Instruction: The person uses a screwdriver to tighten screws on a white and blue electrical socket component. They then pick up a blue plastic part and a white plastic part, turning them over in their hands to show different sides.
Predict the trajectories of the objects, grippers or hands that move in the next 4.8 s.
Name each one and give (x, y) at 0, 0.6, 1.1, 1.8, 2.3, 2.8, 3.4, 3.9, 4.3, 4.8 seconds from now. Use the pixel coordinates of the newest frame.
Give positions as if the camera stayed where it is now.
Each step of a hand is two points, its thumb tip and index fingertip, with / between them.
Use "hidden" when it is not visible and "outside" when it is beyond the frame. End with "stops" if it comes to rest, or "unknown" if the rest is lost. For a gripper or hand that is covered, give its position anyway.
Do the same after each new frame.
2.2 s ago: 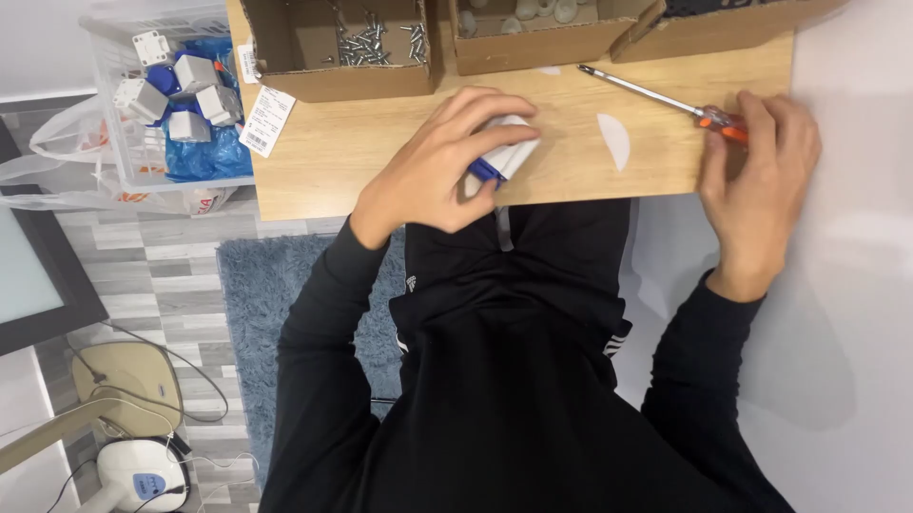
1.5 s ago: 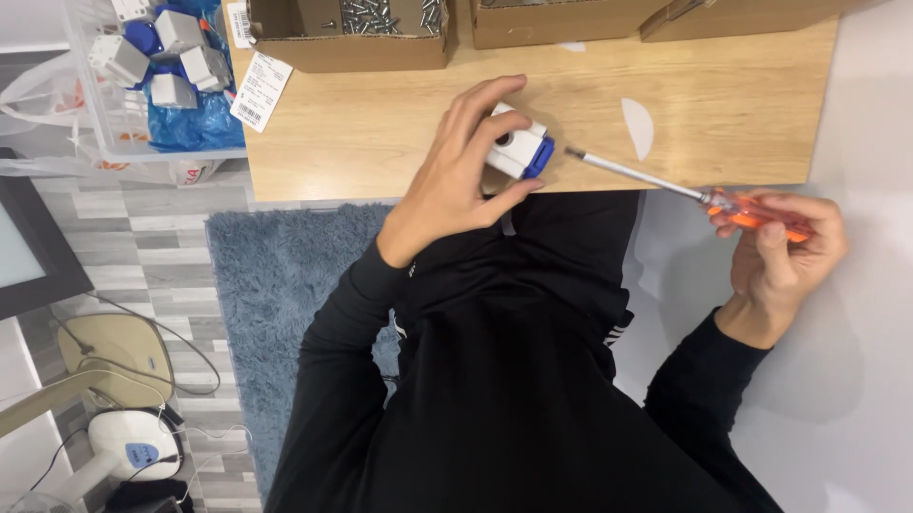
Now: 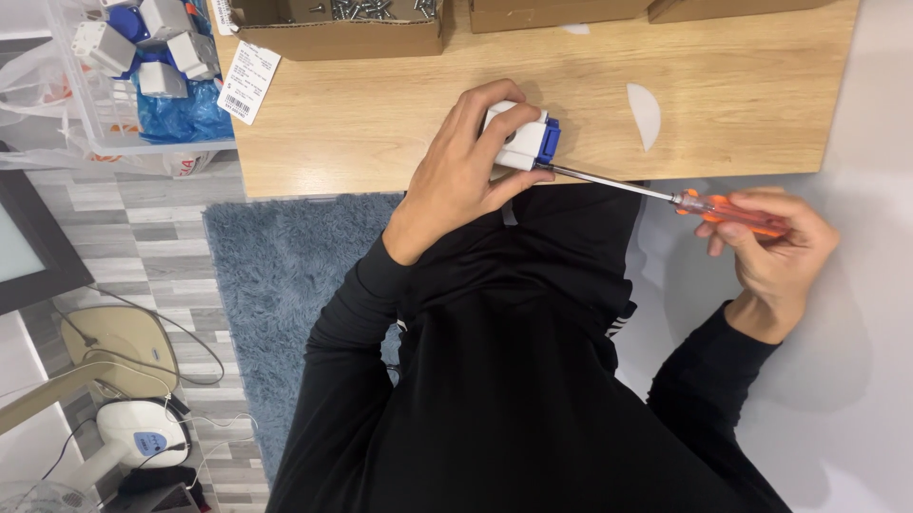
left hand: (553, 171)/(534, 111) (553, 172)/(535, 109) (556, 176)/(535, 110) (558, 175)/(535, 109) (557, 176)/(535, 110) (557, 176)/(536, 110) (558, 174)/(534, 110) (536, 167)/(533, 108) stops
right hand: (722, 221)/(737, 203) (737, 200)/(724, 201) (744, 205)/(719, 196) (729, 209)/(726, 202) (733, 203)/(725, 204) (738, 202)/(727, 200) (728, 212)/(732, 205) (739, 205)/(728, 203) (714, 231)/(744, 212) (721, 230)/(750, 216)

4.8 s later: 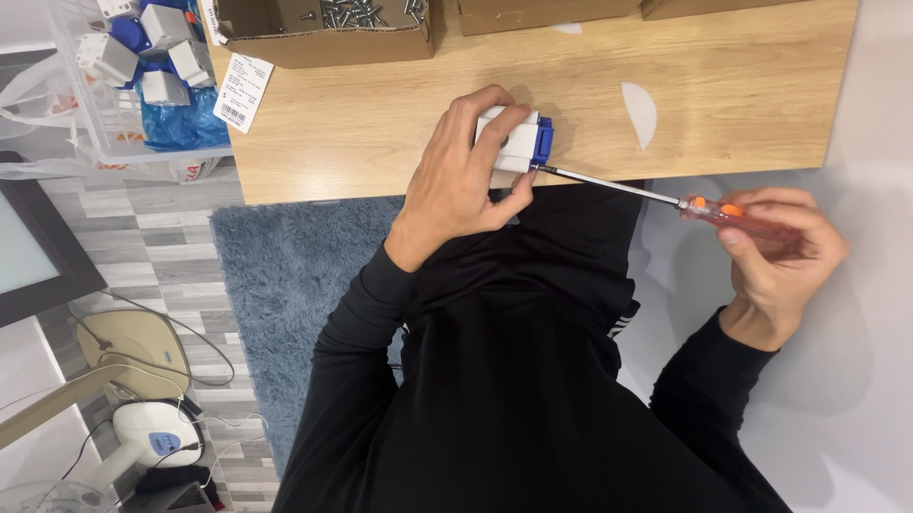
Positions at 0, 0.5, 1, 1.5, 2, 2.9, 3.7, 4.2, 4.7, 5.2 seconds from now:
white and blue electrical socket: (514, 140) (513, 139) (513, 139) (513, 143) (513, 143) (515, 154) stops
orange-handled screwdriver: (675, 202) (673, 203) (674, 203) (680, 205) (697, 202) (706, 204) (682, 202) (679, 201) (673, 203) (669, 205)
left hand: (530, 169)/(524, 111) (531, 171)/(524, 111) (531, 171)/(525, 111) (539, 168)/(536, 126) (474, 108)/(485, 108) (552, 198)/(533, 122) (549, 187)/(544, 148) stops
right hand: (721, 228)/(751, 213) (720, 229)/(745, 215) (718, 230)/(737, 227) (719, 231)/(737, 237) (740, 237)/(760, 241) (788, 223)/(799, 216) (756, 218)/(769, 209) (752, 215)/(762, 205) (724, 225)/(740, 204) (738, 206)/(734, 203)

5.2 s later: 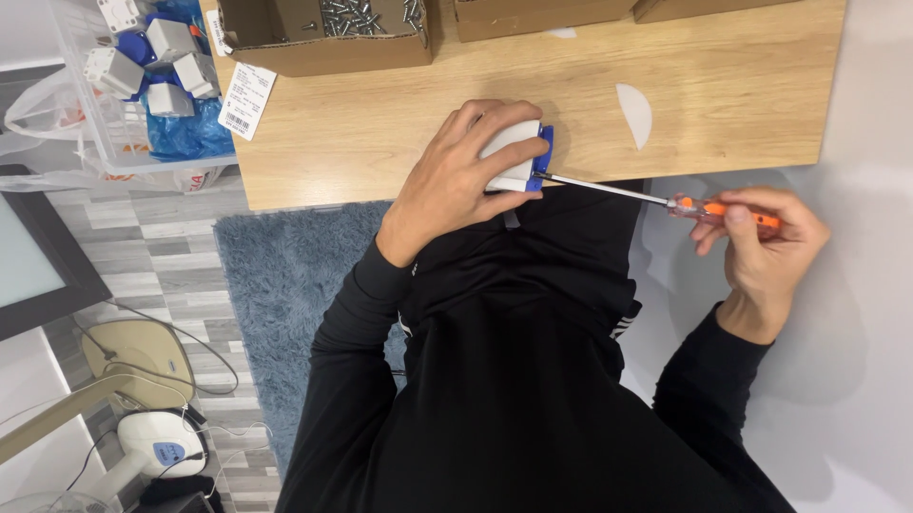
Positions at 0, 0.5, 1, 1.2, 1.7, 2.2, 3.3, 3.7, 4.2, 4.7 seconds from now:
right hand: (733, 201)/(728, 199) (740, 193)/(716, 203) (747, 206)/(717, 188) (725, 205)/(727, 202) (727, 206)/(725, 201) (732, 209)/(731, 201) (723, 214)/(722, 207) (728, 206)/(712, 197) (726, 214)/(718, 199) (719, 232)/(722, 195)

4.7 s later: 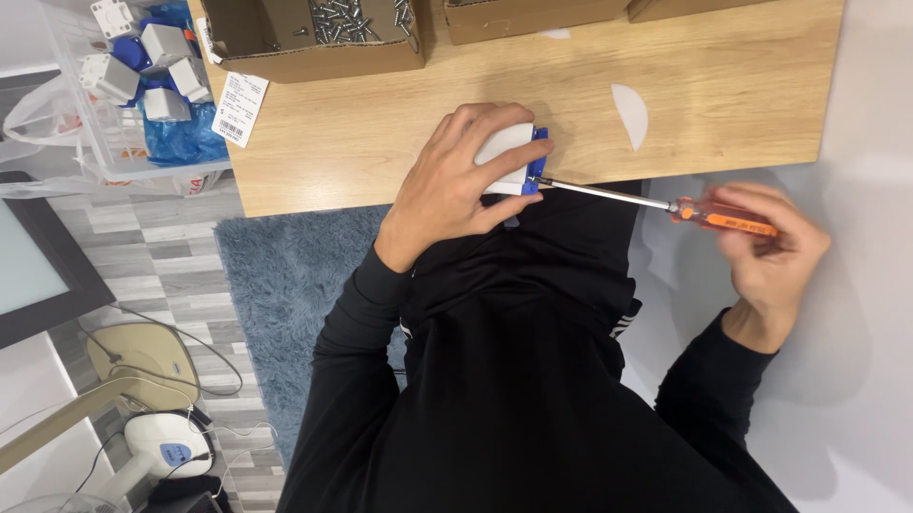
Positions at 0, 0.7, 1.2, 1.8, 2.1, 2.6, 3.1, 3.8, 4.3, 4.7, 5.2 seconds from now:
orange-handled screwdriver: (665, 205) (664, 211) (668, 210) (683, 211) (693, 200) (717, 184) (713, 196) (689, 204) (681, 204) (677, 202) (675, 199)
left hand: (545, 190)/(548, 144) (535, 182)/(545, 144) (532, 178)/(545, 145) (536, 170)/(533, 160) (390, 58)/(380, 57) (516, 160)/(506, 117) (550, 201)/(532, 129) (545, 188)/(527, 164) (543, 190)/(536, 165) (544, 189)/(543, 167) (542, 190)/(551, 165)
right hand: (720, 231)/(723, 193) (718, 221)/(718, 208) (715, 234)/(729, 228) (736, 239)/(745, 236) (746, 234)/(762, 234) (777, 229)/(792, 219) (819, 220)/(818, 210) (794, 225)/(790, 209) (779, 224)/(776, 208) (775, 216)/(768, 204) (773, 211)/(763, 198)

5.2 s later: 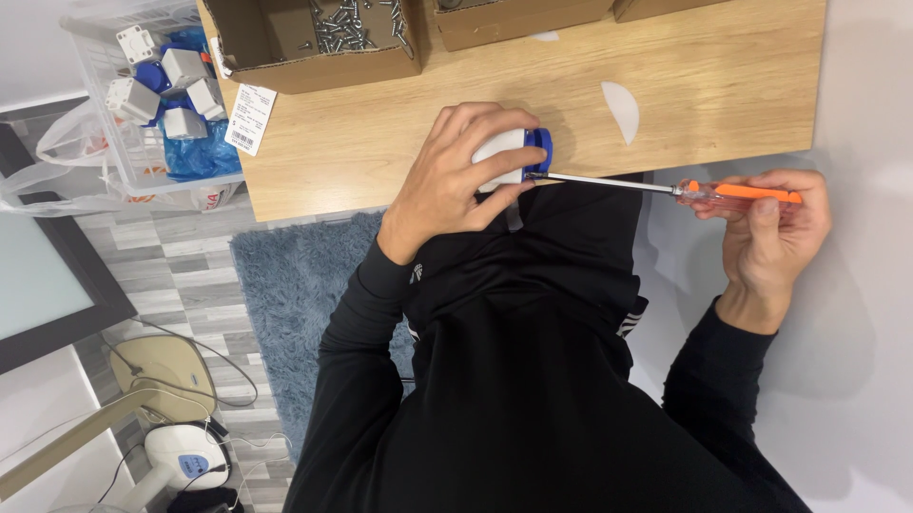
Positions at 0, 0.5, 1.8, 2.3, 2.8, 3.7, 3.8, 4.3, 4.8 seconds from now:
right hand: (767, 195)/(759, 185) (768, 195)/(747, 194) (749, 177)/(720, 183) (715, 217)/(744, 199) (720, 201)/(723, 189) (707, 217)/(738, 197) (701, 218)/(734, 194) (713, 215)/(735, 200) (707, 208)/(724, 197)

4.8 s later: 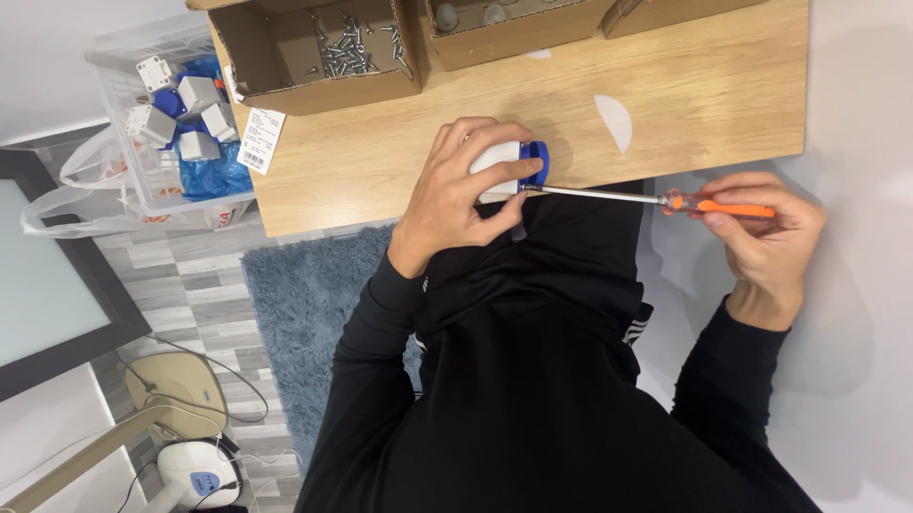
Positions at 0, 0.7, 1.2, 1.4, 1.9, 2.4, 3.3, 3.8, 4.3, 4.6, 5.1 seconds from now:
white and blue electrical socket: (508, 168) (507, 168) (507, 168) (507, 166) (510, 165) (509, 167) (504, 166) (502, 160) (502, 160) (502, 160) (503, 137)
orange-handled screwdriver: (658, 200) (654, 196) (661, 191) (660, 191) (661, 187) (664, 185) (679, 196) (694, 198) (699, 176) (699, 157) (697, 152)
left hand: (524, 189)/(538, 168) (517, 186)/(537, 168) (519, 190)/(537, 172) (521, 189)/(538, 173) (523, 191)/(542, 176) (526, 192)/(541, 177) (537, 183)/(541, 173) (491, 168)/(490, 166) (339, 35)/(324, 54) (512, 166)/(496, 102) (543, 160)/(516, 102)
right hand: (701, 212)/(717, 200) (699, 213)/(723, 196) (708, 209)/(738, 189) (738, 173)/(718, 181) (731, 174)/(715, 181) (707, 207)/(728, 199) (746, 206)/(744, 197) (771, 218)/(771, 203) (760, 209)/(778, 185) (795, 153)/(797, 157) (803, 138)/(806, 142)

